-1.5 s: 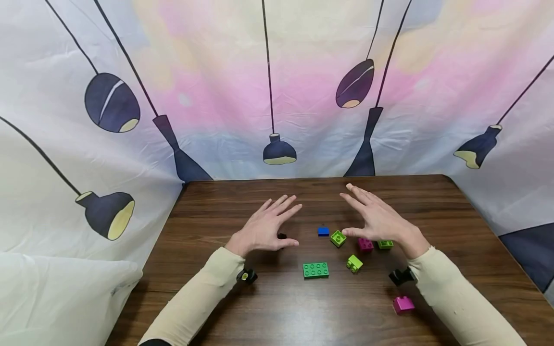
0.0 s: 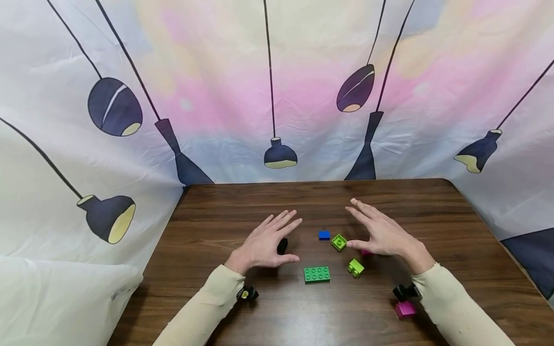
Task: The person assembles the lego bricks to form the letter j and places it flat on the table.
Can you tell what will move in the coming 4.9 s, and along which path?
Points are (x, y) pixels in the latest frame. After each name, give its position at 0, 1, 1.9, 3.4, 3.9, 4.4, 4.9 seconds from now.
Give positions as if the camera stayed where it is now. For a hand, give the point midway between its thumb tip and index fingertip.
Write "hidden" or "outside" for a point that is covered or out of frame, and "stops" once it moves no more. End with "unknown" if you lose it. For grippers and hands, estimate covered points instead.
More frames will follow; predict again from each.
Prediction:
right hand: (341, 226) (341, 233) (339, 236) (337, 241) (333, 243) (331, 246) (328, 250)

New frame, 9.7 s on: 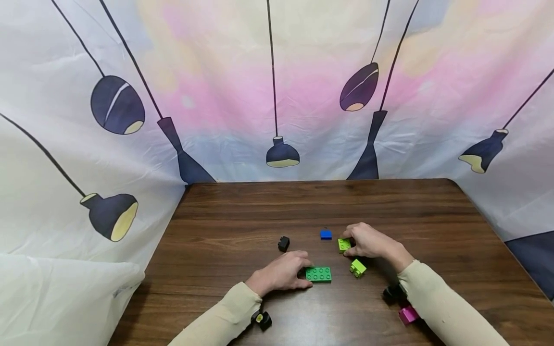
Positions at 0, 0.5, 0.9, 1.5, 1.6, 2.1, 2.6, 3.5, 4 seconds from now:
lime green square brick: (345, 245) (344, 244) (346, 246) (346, 256) (346, 257) (345, 262) (344, 268) (342, 273) (341, 275)
right hand: (335, 249) (335, 246) (336, 249) (337, 260) (337, 261) (336, 266) (333, 271) (332, 276) (330, 278)

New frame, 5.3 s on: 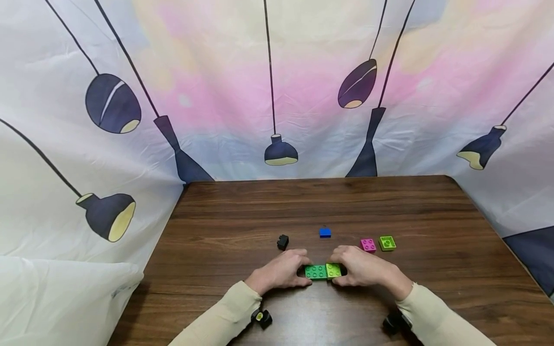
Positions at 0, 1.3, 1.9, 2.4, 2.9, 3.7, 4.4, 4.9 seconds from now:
left hand: (306, 277) (307, 277) (307, 277) (307, 278) (303, 268) (287, 246) (279, 245) (278, 245)

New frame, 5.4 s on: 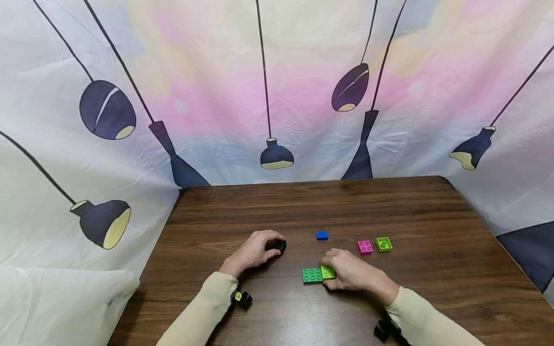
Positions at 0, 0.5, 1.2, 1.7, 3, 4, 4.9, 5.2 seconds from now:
black square brick: (280, 246) (281, 247) (286, 254) (288, 257) (299, 271) stops
left hand: (276, 247) (277, 248) (285, 256) (287, 258) (301, 275) stops

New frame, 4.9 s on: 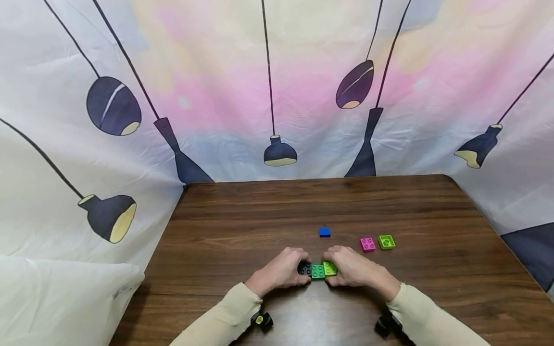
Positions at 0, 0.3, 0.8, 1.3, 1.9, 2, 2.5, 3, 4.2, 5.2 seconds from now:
magenta square brick: hidden hidden hidden (408, 307) (408, 307) (408, 307) (408, 307) (408, 307) (407, 306) (390, 275)
right hand: (319, 275) (318, 275) (329, 257) (346, 249) (367, 255) (370, 258) (380, 272) (386, 290) (400, 307) (383, 279)

